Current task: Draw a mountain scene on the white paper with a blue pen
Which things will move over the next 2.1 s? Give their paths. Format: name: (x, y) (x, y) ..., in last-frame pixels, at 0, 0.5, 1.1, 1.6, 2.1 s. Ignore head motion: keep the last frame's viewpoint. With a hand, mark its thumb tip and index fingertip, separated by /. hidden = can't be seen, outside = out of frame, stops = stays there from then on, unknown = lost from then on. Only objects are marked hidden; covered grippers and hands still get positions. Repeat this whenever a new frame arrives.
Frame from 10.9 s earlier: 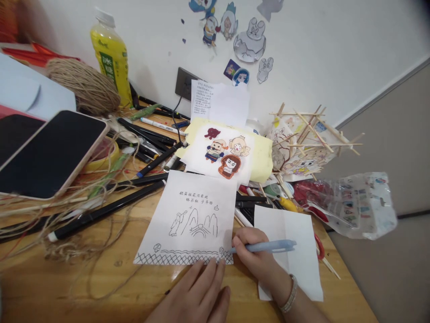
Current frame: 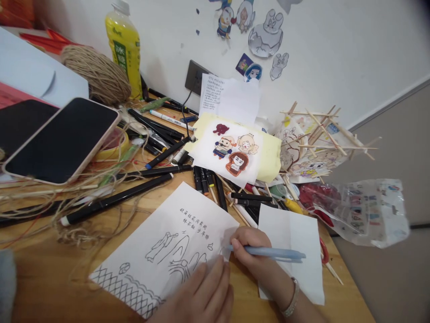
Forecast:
right hand: (231, 236)/(239, 257) (230, 236)/(239, 255) (233, 232)/(241, 252) (235, 227)/(241, 246) (231, 230)/(241, 250)

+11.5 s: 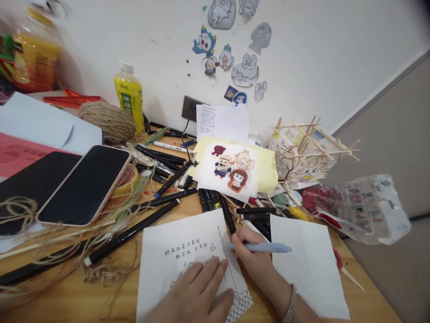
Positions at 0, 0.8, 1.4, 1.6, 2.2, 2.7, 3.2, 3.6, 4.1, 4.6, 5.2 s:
white paper with mountain drawing: (189, 269) (190, 270) (188, 269) (184, 267) (184, 268) (185, 269) (185, 268) (183, 266) (182, 266) (182, 266) (177, 265)
left hand: (217, 303)/(227, 293) (227, 310)/(230, 294) (225, 307)/(228, 290) (224, 313)/(226, 285) (221, 320)/(227, 284) (220, 319)/(226, 284) (222, 320)/(226, 284) (220, 315)/(224, 279) (218, 317)/(225, 280) (216, 317)/(224, 280) (219, 310)/(222, 273)

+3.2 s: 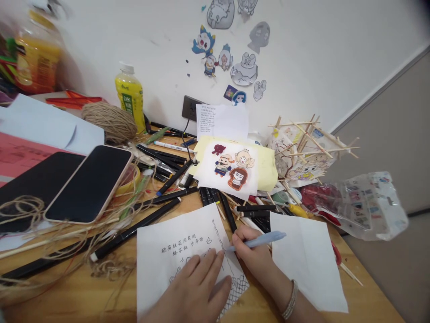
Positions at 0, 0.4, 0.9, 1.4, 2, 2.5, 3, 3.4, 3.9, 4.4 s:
light blue pen: (257, 241) (260, 246) (257, 245) (258, 243) (258, 250) (257, 248) (257, 247) (262, 248) (261, 252) (259, 247)
left hand: (223, 313)/(227, 279) (221, 309)/(225, 275) (219, 311)/(226, 276) (217, 311)/(224, 276) (220, 304)/(223, 268) (222, 303)/(223, 268) (221, 303)/(223, 267) stops
right hand: (231, 235)/(240, 250) (230, 238)/(242, 254) (232, 237)/(242, 253) (232, 239)/(243, 252) (230, 239)/(241, 254) (230, 240)/(240, 254) (231, 241)/(241, 254) (233, 241)/(241, 258) stops

